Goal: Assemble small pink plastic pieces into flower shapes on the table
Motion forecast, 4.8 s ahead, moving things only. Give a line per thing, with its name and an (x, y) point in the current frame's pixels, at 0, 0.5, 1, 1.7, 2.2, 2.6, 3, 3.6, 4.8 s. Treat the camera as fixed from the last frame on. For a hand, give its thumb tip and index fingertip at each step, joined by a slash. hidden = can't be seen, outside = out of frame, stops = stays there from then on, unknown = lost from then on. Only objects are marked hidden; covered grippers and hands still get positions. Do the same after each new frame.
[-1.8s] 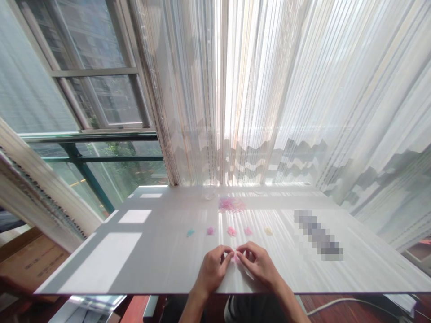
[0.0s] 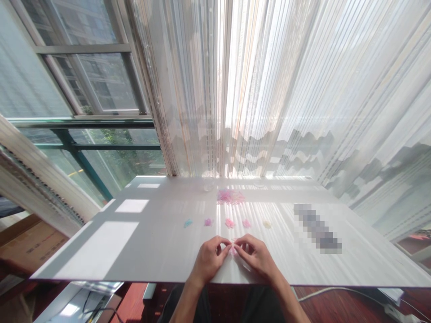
small yellow plastic piece: hidden hidden hidden hidden hidden hidden hidden (233, 243) (270, 223)
right hand: (235, 246)/(235, 248) (236, 245)/(235, 247) (236, 245)/(235, 247) (236, 246)/(235, 247) (236, 246)/(235, 247) (236, 245)/(235, 246) (236, 244)/(234, 245) (236, 244)/(235, 246) (272, 223)/(273, 224)

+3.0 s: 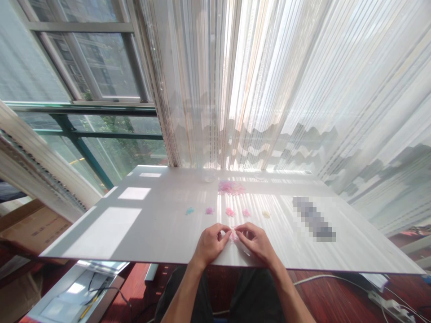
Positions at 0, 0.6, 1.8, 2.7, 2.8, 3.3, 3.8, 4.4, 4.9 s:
small yellow plastic piece: hidden (233, 230) (270, 214) hidden hidden hidden hidden hidden hidden
right hand: (237, 232)/(234, 232) (236, 232)/(235, 233) (271, 213)/(271, 215) (266, 218)/(264, 213) (267, 217)/(265, 214) (242, 230)/(239, 231) (238, 234)/(237, 236) stops

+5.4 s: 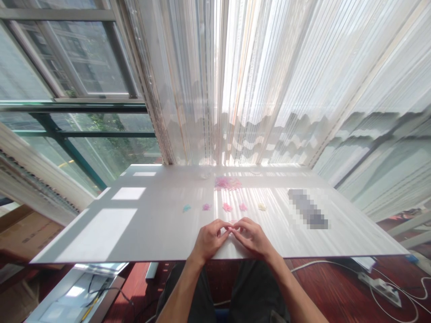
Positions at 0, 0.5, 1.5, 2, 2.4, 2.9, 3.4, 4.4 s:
small light pink plastic piece: hidden hidden hidden hidden hidden hidden (233, 226) (246, 208)
right hand: (233, 230)/(231, 230) (234, 231)/(232, 231) (236, 229)/(234, 229) (236, 229)/(234, 229) (236, 228)/(234, 229) (236, 228)/(234, 228) (236, 228)/(234, 229) (248, 208)/(247, 210)

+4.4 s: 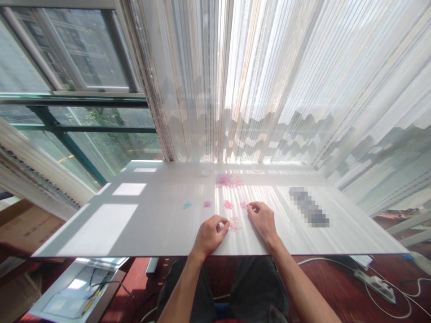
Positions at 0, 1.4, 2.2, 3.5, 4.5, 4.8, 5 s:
left hand: (228, 224)/(228, 227) (227, 224)/(228, 226) (226, 225)/(227, 225) (227, 224)/(227, 224) (227, 223)/(227, 225) (225, 221)/(225, 222) (223, 215)/(224, 215)
right hand: (249, 205)/(248, 207) (251, 209)/(244, 203) (235, 229)/(235, 226) (235, 223)/(233, 225) (235, 224)/(233, 224) (237, 222)/(235, 223) (237, 221)/(235, 223)

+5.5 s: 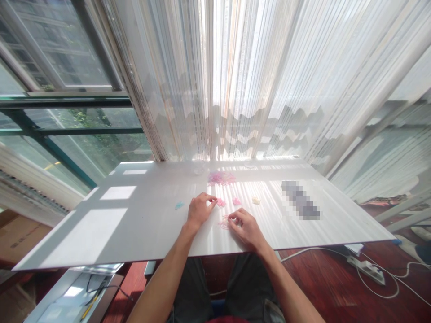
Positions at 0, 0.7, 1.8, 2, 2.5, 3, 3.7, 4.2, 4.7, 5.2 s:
small light pink plastic piece: hidden hidden hidden hidden hidden hidden (228, 217) (239, 202) stops
left hand: (216, 201)/(217, 201) (215, 201)/(217, 201) (225, 222)/(228, 220) (225, 222)/(226, 222) (222, 218)/(222, 220) stops
right hand: (230, 220)/(228, 222) (230, 220)/(228, 222) (229, 221)/(227, 221) (228, 222)/(227, 224) (229, 222)/(228, 222) (230, 220)/(228, 221) (231, 218)/(230, 220) (239, 200)/(240, 203) (241, 203)/(239, 203) (241, 203)/(240, 205)

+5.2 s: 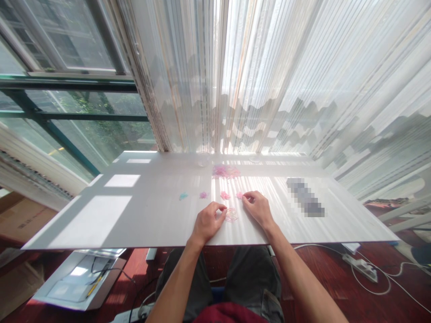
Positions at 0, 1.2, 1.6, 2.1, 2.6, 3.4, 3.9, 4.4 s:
right hand: (245, 197)/(243, 199) (243, 197)/(242, 198) (245, 196)/(243, 197) (240, 199)/(238, 195) (240, 199)/(238, 195) (243, 198)/(237, 197) (243, 202)/(238, 200) (236, 214)/(234, 213)

